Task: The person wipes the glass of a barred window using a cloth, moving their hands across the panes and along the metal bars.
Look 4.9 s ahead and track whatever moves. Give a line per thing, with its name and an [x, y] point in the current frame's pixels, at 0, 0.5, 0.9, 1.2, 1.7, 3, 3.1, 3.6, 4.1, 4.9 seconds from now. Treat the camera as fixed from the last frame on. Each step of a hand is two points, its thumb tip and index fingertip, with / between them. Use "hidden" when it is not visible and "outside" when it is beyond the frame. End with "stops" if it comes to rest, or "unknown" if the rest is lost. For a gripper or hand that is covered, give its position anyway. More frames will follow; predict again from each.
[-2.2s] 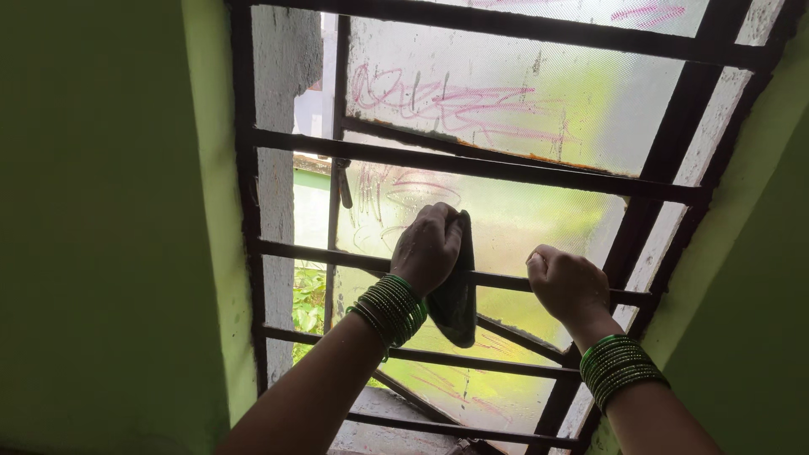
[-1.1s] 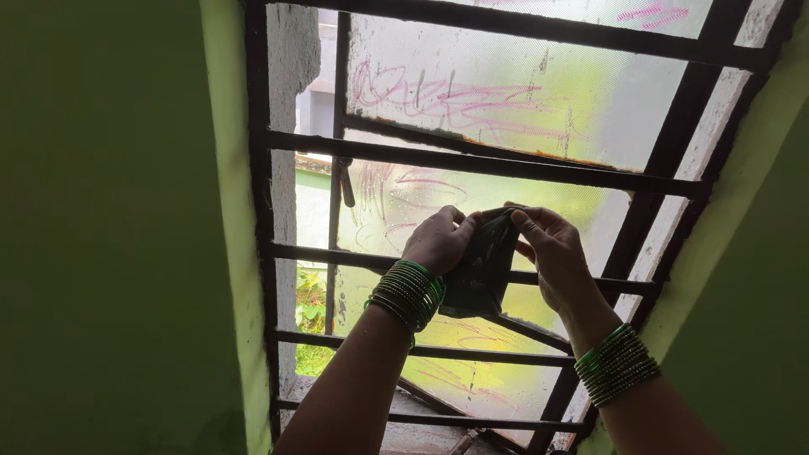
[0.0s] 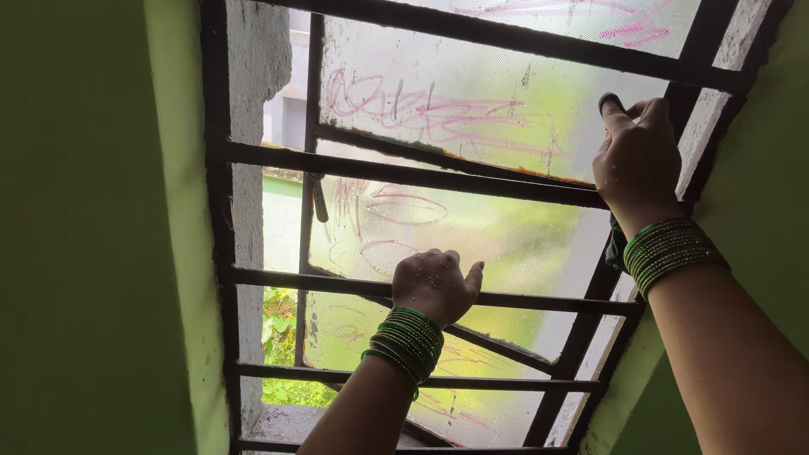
dark green cloth: [616, 240] [620, 245] [618, 245] [610, 249] [608, 249] [606, 247] [605, 246] [596, 241] [602, 245] [604, 245]
frosted glass window shutter: [465, 231] [465, 231] [465, 231] [465, 231] [465, 231] [465, 231] [465, 231] [465, 231] [452, 227] [441, 231]
left hand: [482, 264]/[451, 278] [480, 263]/[452, 279] [480, 263]/[452, 280] [479, 264]/[450, 280] [479, 264]/[450, 283] [474, 265]/[439, 288] [474, 264]/[440, 288] [421, 229]/[391, 219] [321, 157]/[311, 135] [314, 194]/[299, 153]
right hand: [608, 134]/[609, 102] [600, 149]/[582, 139] [606, 148]/[583, 129] [606, 153]/[588, 124] [596, 147]/[585, 132] [580, 158]/[577, 163] [580, 157]/[576, 162] [580, 151]/[575, 150] [589, 155]/[581, 153] [595, 158]/[589, 156]

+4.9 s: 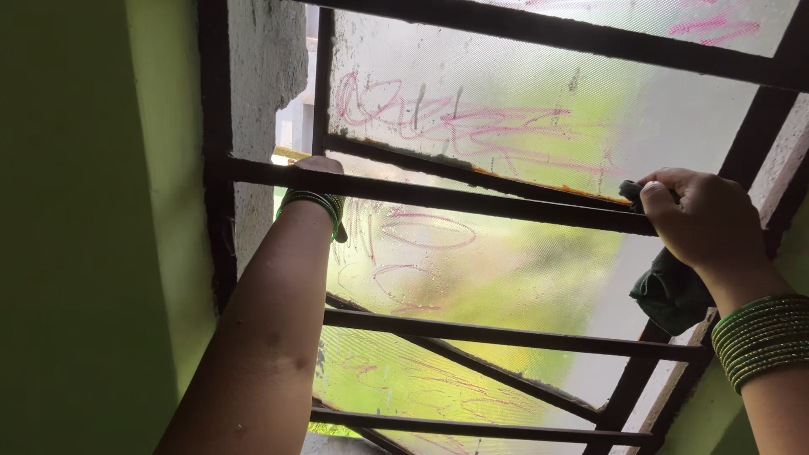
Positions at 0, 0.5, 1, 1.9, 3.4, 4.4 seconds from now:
dark green cloth: [669, 288] [667, 281] [665, 279] [617, 274] [623, 281] [624, 294]
frosted glass window shutter: [474, 265] [481, 266] [485, 271] [498, 267] [491, 260] [508, 280]
left hand: [337, 224]/[324, 184] [316, 221]/[305, 197] [303, 235]/[308, 197] [316, 233]/[296, 187] [307, 228]/[295, 182] [547, 181]/[522, 190]
right hand: [653, 187]/[644, 186] [643, 177]/[650, 188] [641, 177]/[647, 181] [622, 151]/[623, 118] [588, 174]/[581, 176] [595, 184]/[584, 192]

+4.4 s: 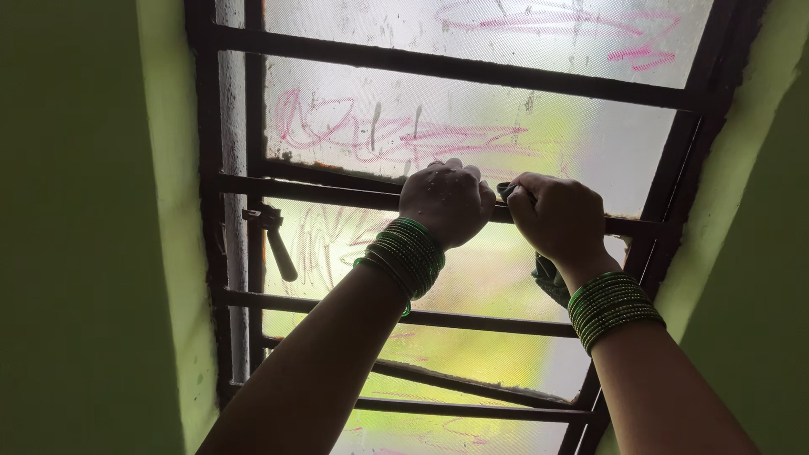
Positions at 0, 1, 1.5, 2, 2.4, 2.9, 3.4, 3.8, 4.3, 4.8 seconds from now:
dark green cloth: [550, 276] [578, 255] [572, 254] [582, 252] [587, 270] [578, 266] [575, 257] [578, 258] [567, 265] [557, 258]
right hand: [522, 186]/[515, 192] [567, 146]/[582, 141] [560, 135]/[564, 131] [560, 127]/[564, 123] [554, 172]/[551, 165] [545, 162]/[544, 157] [542, 139]/[546, 134] [536, 141]/[543, 137] [527, 158]/[532, 156] [520, 147]/[527, 143]

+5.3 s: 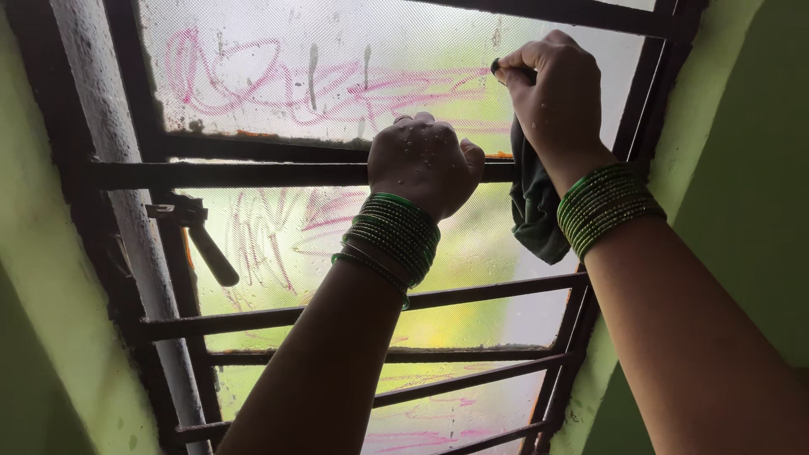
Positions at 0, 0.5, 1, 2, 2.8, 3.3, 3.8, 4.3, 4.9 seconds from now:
dark green cloth: [535, 205] [516, 207] [535, 213] [519, 201] [525, 207] [552, 216] [561, 210] [564, 209] [588, 217]
left hand: [472, 142]/[435, 165] [464, 141]/[435, 167] [468, 141]/[442, 161] [449, 140]/[430, 162] [457, 139]/[433, 162] [455, 140]/[432, 160] [449, 139]/[430, 166] stops
right hand: [497, 70]/[505, 65] [507, 66]/[513, 63] [502, 76]/[507, 72] [534, 67]/[538, 66] [517, 87]/[522, 88] [523, 108]/[527, 107] [540, 94]/[541, 93] [535, 87]/[535, 87] [562, 103]/[562, 103]

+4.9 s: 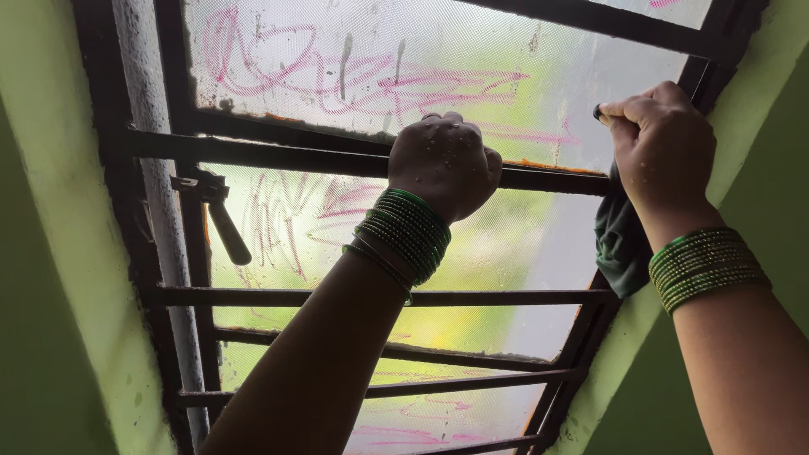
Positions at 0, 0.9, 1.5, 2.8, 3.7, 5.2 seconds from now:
dark green cloth: [622, 238] [605, 222] [622, 232] [617, 227] [598, 234] [633, 235]
right hand: [607, 114]/[607, 114] [576, 96]/[578, 97] [592, 117]/[595, 122] [610, 96]/[618, 98] [610, 102]/[612, 99] [647, 124]/[628, 102]

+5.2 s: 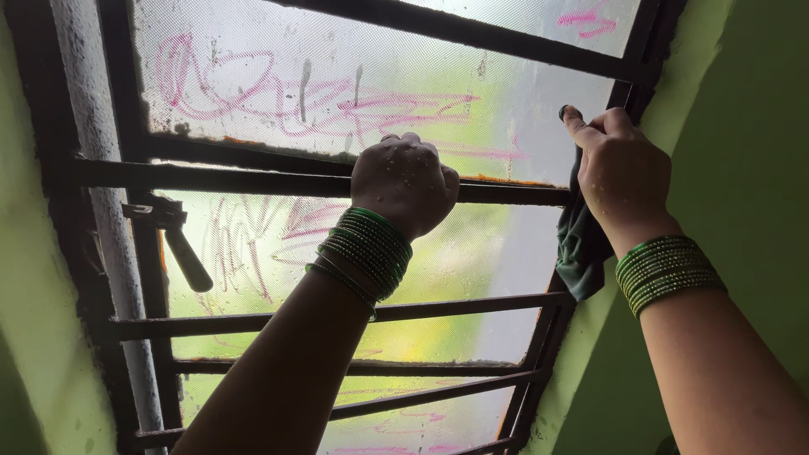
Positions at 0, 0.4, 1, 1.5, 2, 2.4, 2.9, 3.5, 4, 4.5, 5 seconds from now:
dark green cloth: [580, 238] [567, 247] [567, 244] [569, 240] [561, 252] [562, 242] [559, 253] [561, 259] [581, 241] [560, 262] [579, 245]
right hand: [584, 137]/[566, 118] [574, 168]/[547, 150] [578, 150]/[549, 126] [573, 141]/[549, 119] [569, 166]/[540, 145] [573, 143]/[549, 112] [567, 158]/[544, 134] [582, 180]/[553, 155] [590, 142]/[570, 118] [574, 175]/[554, 155] [591, 141]/[573, 112]

